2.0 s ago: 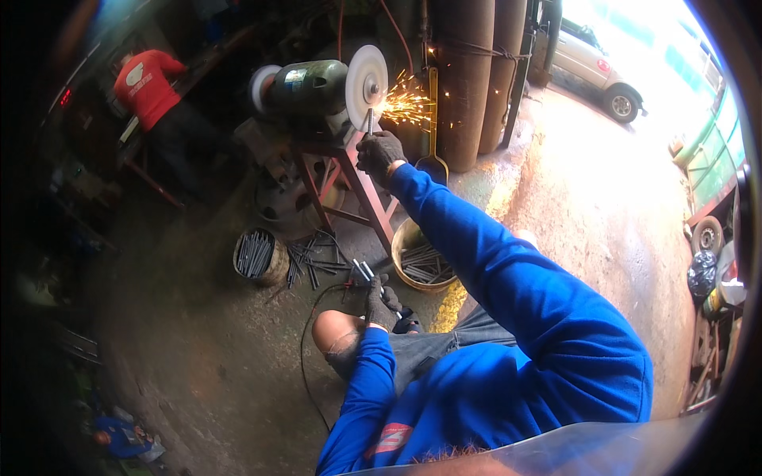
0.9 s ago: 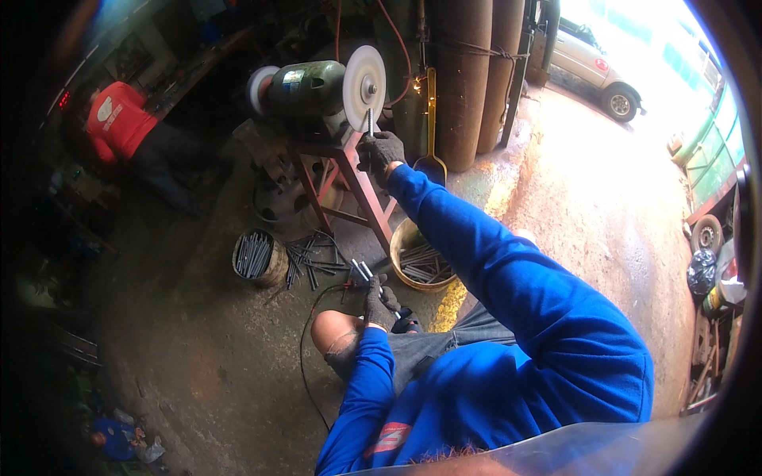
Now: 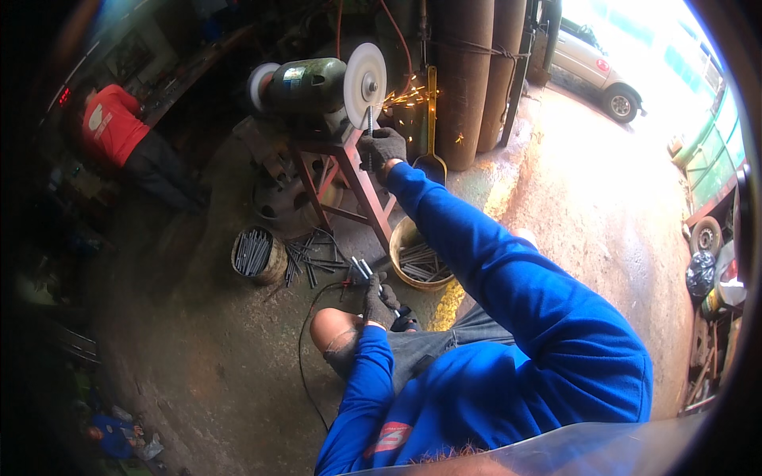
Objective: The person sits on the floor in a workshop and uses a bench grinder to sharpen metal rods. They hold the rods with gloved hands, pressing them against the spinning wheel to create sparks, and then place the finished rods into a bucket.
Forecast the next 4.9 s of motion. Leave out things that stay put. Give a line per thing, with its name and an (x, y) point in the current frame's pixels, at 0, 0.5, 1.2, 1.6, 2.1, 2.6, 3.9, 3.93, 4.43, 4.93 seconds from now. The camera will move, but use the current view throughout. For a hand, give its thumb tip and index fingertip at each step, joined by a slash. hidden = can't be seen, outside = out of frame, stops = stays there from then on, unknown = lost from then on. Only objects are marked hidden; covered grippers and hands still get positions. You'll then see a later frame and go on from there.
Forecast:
right hand: (364, 139)/(368, 135) (364, 150)/(365, 151) (360, 155)/(361, 153) (359, 141)/(362, 140) (360, 140)/(362, 141) (361, 139)/(363, 140) (361, 162)/(361, 161) (361, 160)/(360, 159) (365, 142)/(364, 138) (366, 146)/(362, 148)

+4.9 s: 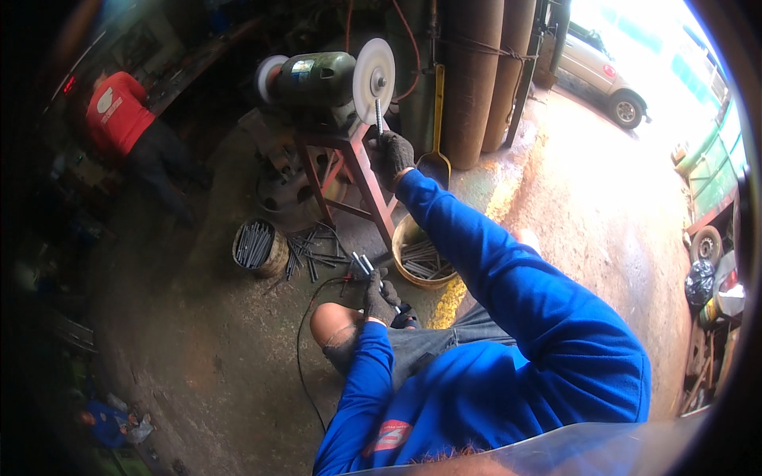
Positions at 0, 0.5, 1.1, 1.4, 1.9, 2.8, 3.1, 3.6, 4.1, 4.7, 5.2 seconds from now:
short metal rod: (379, 120) (380, 122) (383, 121) (389, 120) (382, 129) (381, 125) (378, 128) (385, 123) (385, 122) (390, 115) (395, 122)
right hand: (376, 140)/(373, 142) (370, 152)/(372, 146) (384, 140)/(385, 131) (387, 139)/(384, 128) (373, 151)/(372, 146) (374, 154)/(372, 144) (377, 142)/(378, 139) (387, 137)/(387, 129) (391, 138)/(390, 128) (396, 130)/(396, 123) (408, 139)/(404, 124)

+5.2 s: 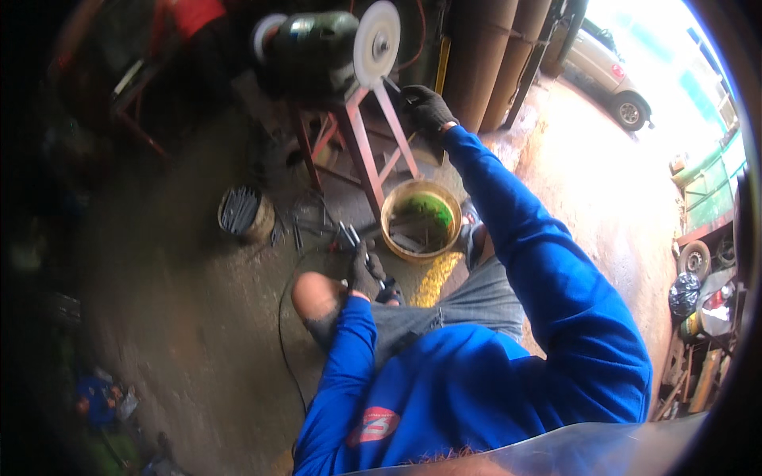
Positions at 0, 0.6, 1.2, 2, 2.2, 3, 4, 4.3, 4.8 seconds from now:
short metal rod: (395, 88) (431, 222) (450, 212) (449, 232) (438, 250) hidden hidden hidden hidden
short metal rod: (356, 239) (360, 263) (360, 266) (359, 264) (352, 277) (342, 254) (413, 240) (429, 222) (418, 115)
short metal rod: (351, 240) (352, 261) (349, 262) (349, 263) (348, 279) (343, 258) (360, 258) (335, 239) (393, 243)
left hand: (363, 243)/(372, 245) (356, 253)/(362, 252) (343, 250)/(356, 246) (342, 250)/(353, 249) (355, 263)/(361, 266) (356, 251)/(360, 251) (375, 249)/(382, 251) (332, 235)/(350, 240) (392, 247)/(394, 258)
right hand: (407, 107)/(405, 92) (432, 221)/(428, 210) (448, 203)/(440, 195) (446, 219)/(439, 216) (440, 259)/(435, 257) (342, 179)/(343, 189) (416, 255)/(408, 250) (430, 240)/(424, 232) (413, 136)/(407, 130)

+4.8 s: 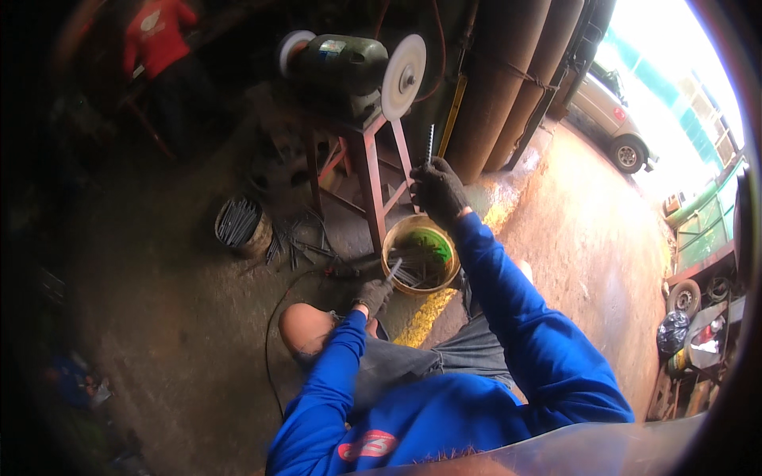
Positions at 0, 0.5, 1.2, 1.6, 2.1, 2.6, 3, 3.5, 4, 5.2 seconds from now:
short metal rod: (430, 151) (409, 118) (403, 117) (401, 121) stops
short metal rod: (392, 275) (394, 270) (395, 275) (395, 277) (396, 275) (395, 276) (395, 276) (394, 275) (397, 276) (367, 276)
left hand: (390, 279)/(391, 290) (394, 278)/(391, 283) (394, 282)/(389, 291) (394, 285)/(390, 292) (393, 284)/(388, 292) (393, 285)/(387, 292) (393, 284)/(387, 292) (393, 284)/(387, 292) (395, 285)/(389, 291) (364, 278)/(375, 288)
right hand: (423, 171)/(418, 166) (398, 144)/(394, 130) (399, 129)/(397, 122) (397, 135)/(395, 130) (394, 128)/(388, 125) (388, 133)/(387, 123) (388, 131)/(389, 124) (388, 137)/(389, 128) (388, 140)/(387, 135) (386, 133)/(385, 131)

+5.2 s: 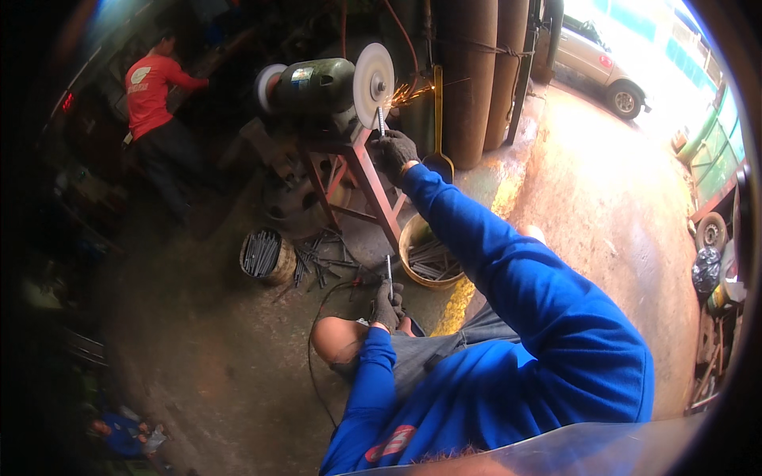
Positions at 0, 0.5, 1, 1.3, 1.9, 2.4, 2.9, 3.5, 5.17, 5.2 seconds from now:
short metal rod: (389, 278) (407, 271) (412, 276) stops
left hand: (386, 281)/(399, 288) (403, 275)/(411, 285) (411, 279)/(418, 290) (409, 279)/(416, 291) stops
right hand: (374, 141)/(373, 139) (378, 144)/(377, 136) (379, 140)/(381, 134) (377, 138)/(378, 134) (374, 140)/(373, 133) (375, 142)/(378, 133) (385, 152)/(383, 151) (376, 154)/(376, 154) (384, 146)/(380, 148) (383, 147)/(380, 148)

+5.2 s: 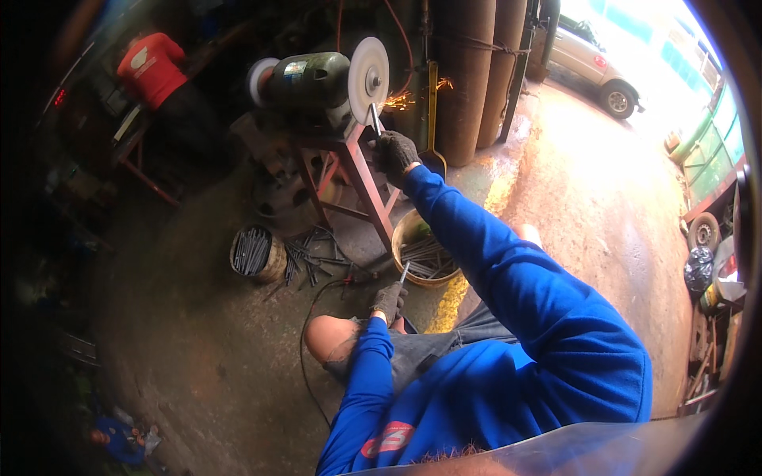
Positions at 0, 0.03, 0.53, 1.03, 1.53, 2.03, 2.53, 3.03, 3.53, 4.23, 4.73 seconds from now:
short metal rod: (376, 123) (376, 122) (374, 122) (367, 126) (377, 123) (386, 120) (372, 122) (382, 113) (385, 108) stops
right hand: (375, 143)/(372, 146) (375, 144)/(372, 146) (373, 146)/(372, 136) (367, 145)/(367, 137) (379, 145)/(379, 134) (377, 146)/(375, 143) (371, 157)/(371, 152) (396, 123)/(399, 120) (406, 110)/(403, 109) stops

